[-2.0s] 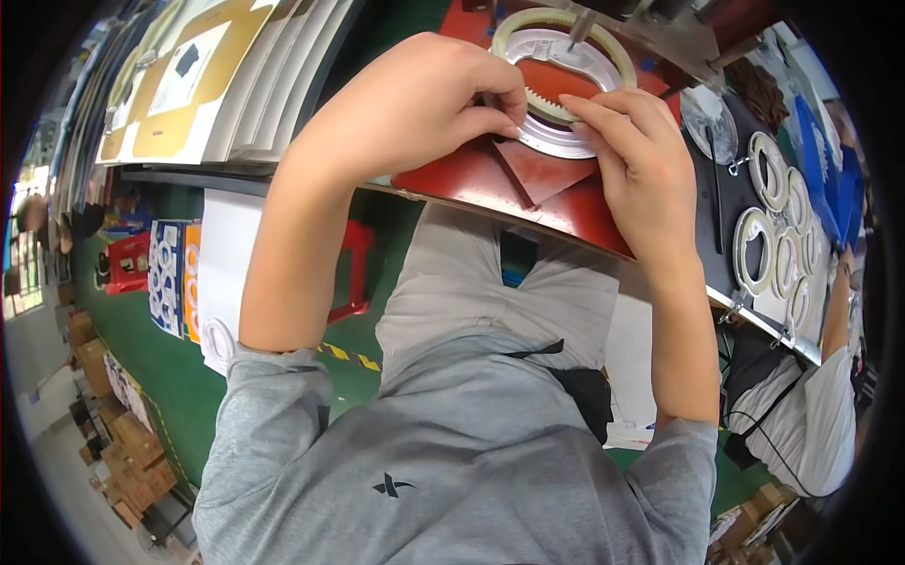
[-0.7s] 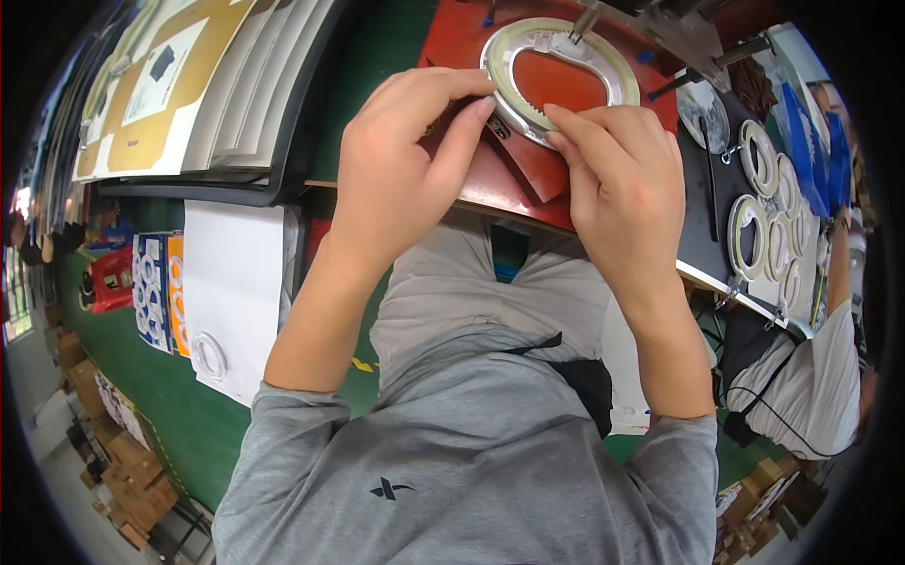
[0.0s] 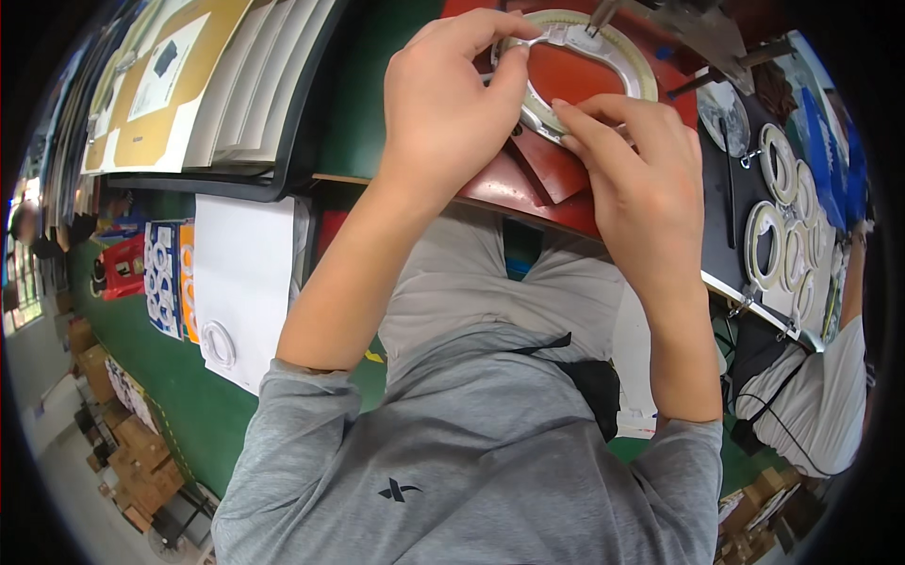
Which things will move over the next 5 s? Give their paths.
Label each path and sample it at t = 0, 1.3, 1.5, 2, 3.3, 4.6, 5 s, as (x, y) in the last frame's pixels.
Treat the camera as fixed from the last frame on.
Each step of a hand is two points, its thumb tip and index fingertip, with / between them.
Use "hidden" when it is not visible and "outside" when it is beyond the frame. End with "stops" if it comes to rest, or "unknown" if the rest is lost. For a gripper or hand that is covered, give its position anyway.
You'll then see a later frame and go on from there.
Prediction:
cream toothed reel with grey strap and clip: (580, 75) (525, 74) (515, 68) (578, 257) (807, 271) (630, 348) (611, 344)
white plastic ring housing: (574, 81) (525, 79) (514, 72) (573, 236) (806, 274) (619, 338) (601, 335)
large off-white cardboard sheet: (636, 360) (636, 360) (636, 360) (636, 360) (636, 360) (661, 331) (656, 320)
left hand: (524, 50)/(527, 32) (573, 57)/(543, 24) (488, 50)/(466, 46) (504, 308)/(500, 233) (571, 318)/(569, 311) (572, 309)/(573, 302) (552, 307)/(557, 300)

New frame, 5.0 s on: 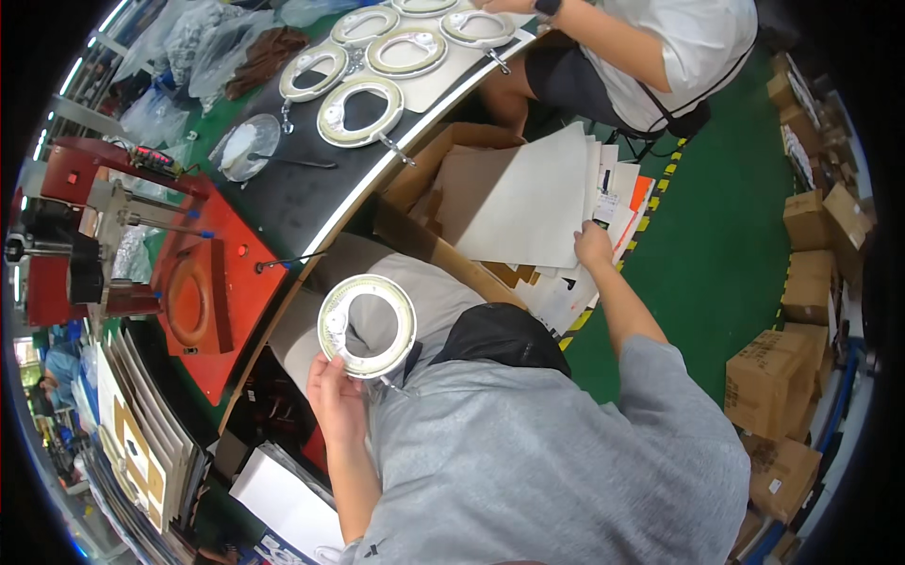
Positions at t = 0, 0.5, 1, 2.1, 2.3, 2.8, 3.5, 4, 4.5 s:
cream toothed reel with grey strap and clip: (366, 326) (383, 310) (439, 167) hidden hidden hidden (475, 24) stops
white plastic ring housing: (366, 328) (383, 311) (440, 170) hidden hidden hidden (477, 26) stops
white plastic ring housing: (302, 561) (302, 561) (302, 561) (302, 561) (302, 561) outside (236, 468) (162, 307) (184, 306)
large off-white cardboard sheet: (516, 201) (518, 200) (460, 215) stops
left hand: (333, 356)/(336, 348) (341, 342)/(344, 331) (390, 211)/(392, 194) (274, 438)/(279, 436) (281, 478)/(276, 487) (363, 556)/outside (228, 499)/(215, 484) (204, 322)/(199, 310) (160, 380)/(147, 369)
right hand: (575, 232)/(584, 229) (578, 249)/(589, 228) (488, 148)/(463, 151) (402, 191)/(423, 198) (372, 325)/(386, 333) (348, 368)/(359, 367) (321, 397)/(330, 391) (341, 387)/(350, 381) (338, 397)/(342, 394)

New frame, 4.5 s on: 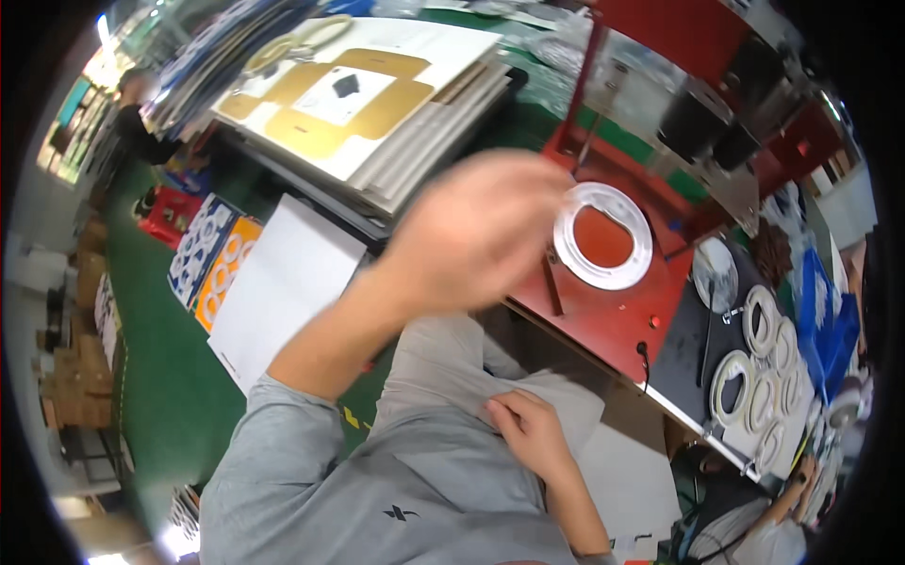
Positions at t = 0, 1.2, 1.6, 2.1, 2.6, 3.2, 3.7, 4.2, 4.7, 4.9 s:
cream toothed reel with grey strap and clip: (320, 31) (399, 154) (611, 368) (635, 392) (604, 346) (592, 349) (595, 384) (630, 406) (588, 406) (589, 428)
black grease brush: (706, 336) (706, 336) (706, 336) (706, 336) (707, 321) (726, 281) (734, 333) (654, 387) (633, 408) (627, 460)
left hand: (535, 217)/(564, 207) (360, 118)/(376, 97) (520, 336)/(554, 274) (532, 377)/(557, 349) (529, 340)/(542, 309) (524, 339)/(538, 312) (522, 353)/(544, 325) (541, 345)/(584, 329) (509, 354)/(549, 336) (530, 394)/(567, 392)
right hand: (492, 407)/(491, 405) (527, 364)/(527, 335) (619, 374)/(599, 364) (618, 399)/(643, 387) (705, 337)/(710, 333) (727, 297)/(729, 300) (743, 357)/(735, 348) (674, 422)/(682, 397) (679, 452)/(678, 421) (671, 488)/(669, 464)

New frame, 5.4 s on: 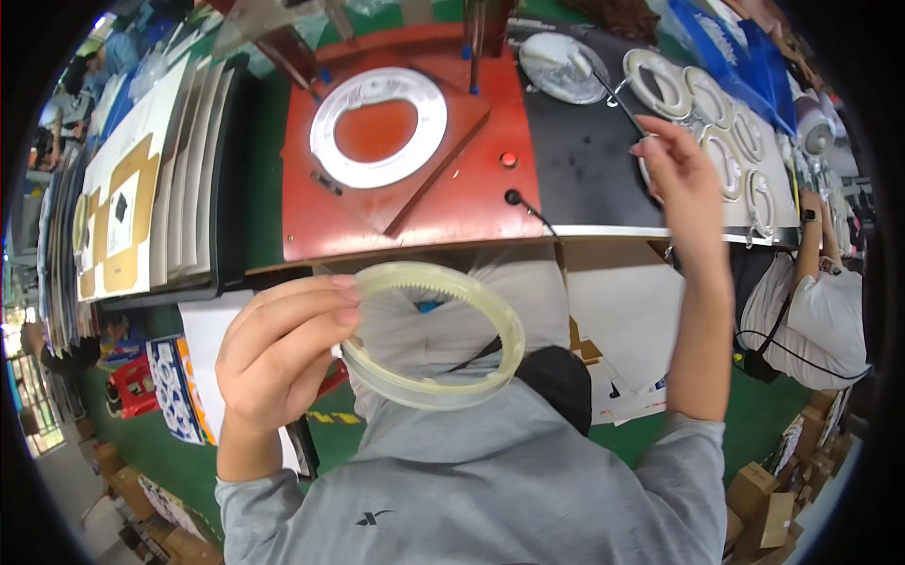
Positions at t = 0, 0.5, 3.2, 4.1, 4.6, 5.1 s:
cream toothed reel with grey strap and clip: (430, 335) (373, 250) (339, 121) (318, 128) stops
black grease brush: (624, 109) (601, 113) hidden hidden hidden hidden
left hand: (340, 334)/(346, 311) (298, 276)/(291, 242) (371, 139)/(353, 111) (257, 415)/(229, 405) (269, 441)/(251, 397) (223, 470)/(212, 392)
right hand: (642, 145)/(634, 125) (600, 142)/(605, 122) unknown

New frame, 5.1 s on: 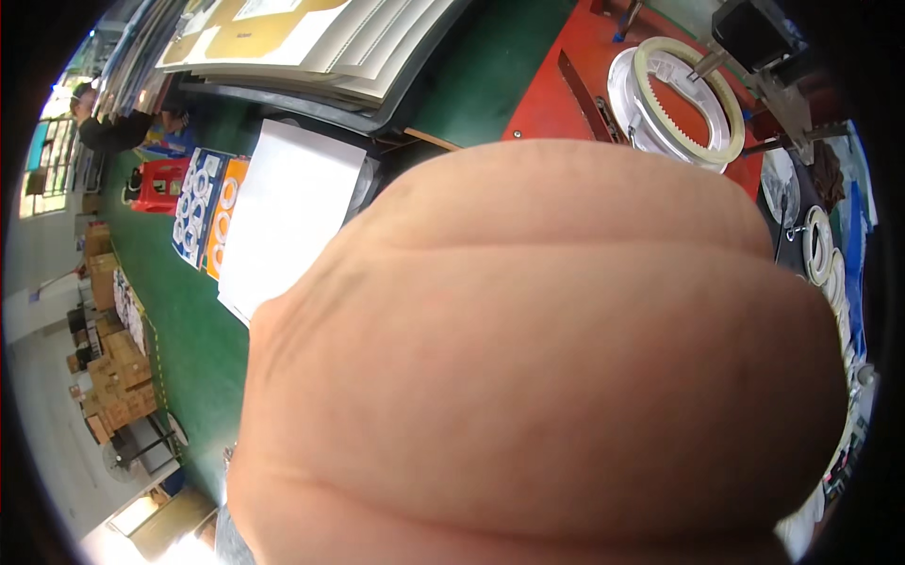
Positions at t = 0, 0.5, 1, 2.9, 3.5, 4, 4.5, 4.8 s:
white plastic ring housing: (667, 113) (667, 113) (667, 113) (667, 113) (667, 113) (709, 70) (729, 90) (730, 92)
cream toothed reel with grey strap and clip: (689, 100) (689, 100) (689, 100) (679, 94) (681, 95) (681, 106) (673, 108) (670, 109)
left hand: (369, 433)/(389, 273) (267, 497)/(342, 247) unknown
right hand: (703, 335)/(715, 301) (611, 355)/(617, 338) (583, 344)/(589, 331) (678, 150)/(681, 129) (682, 155)/(687, 133) (668, 160)/(674, 135) (656, 159)/(660, 131) (657, 162)/(656, 138)

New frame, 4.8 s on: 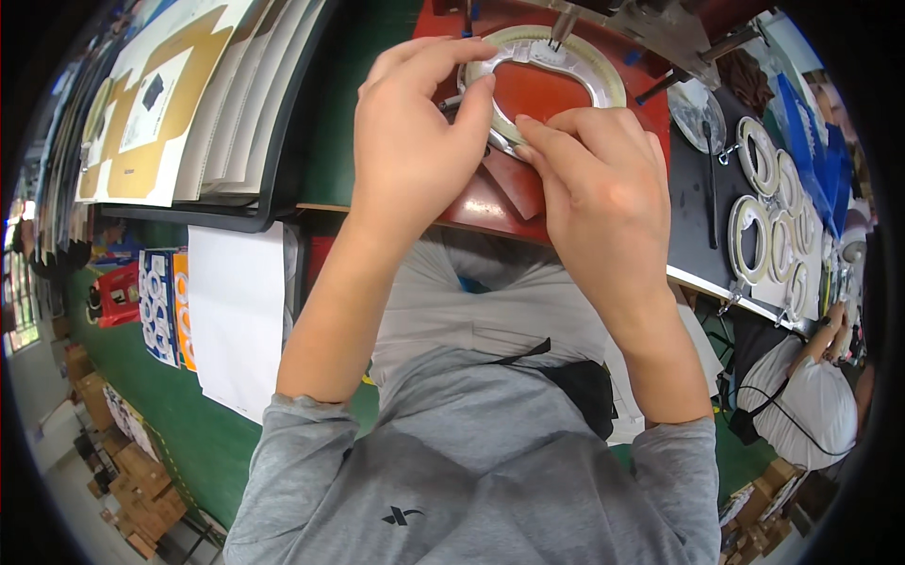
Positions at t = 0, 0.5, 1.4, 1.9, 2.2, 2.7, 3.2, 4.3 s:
white plastic ring housing: (539, 93) (532, 100) (554, 96) (536, 98) (541, 149) (631, 291) (799, 298) hidden
cream toothed reel with grey strap and clip: (544, 89) (532, 94) (556, 91) (539, 95) (541, 146) (627, 287) (814, 311) hidden
left hand: (484, 81)/(474, 51) (478, 77)/(485, 55) (502, 67)/(481, 30) (487, 81)/(449, 57) (495, 175)/(482, 140) (526, 315)/(532, 271) (604, 341)/(608, 331) (304, 295)/(260, 282)
right hand: (542, 155)/(533, 131) (552, 96)/(583, 50) unknown

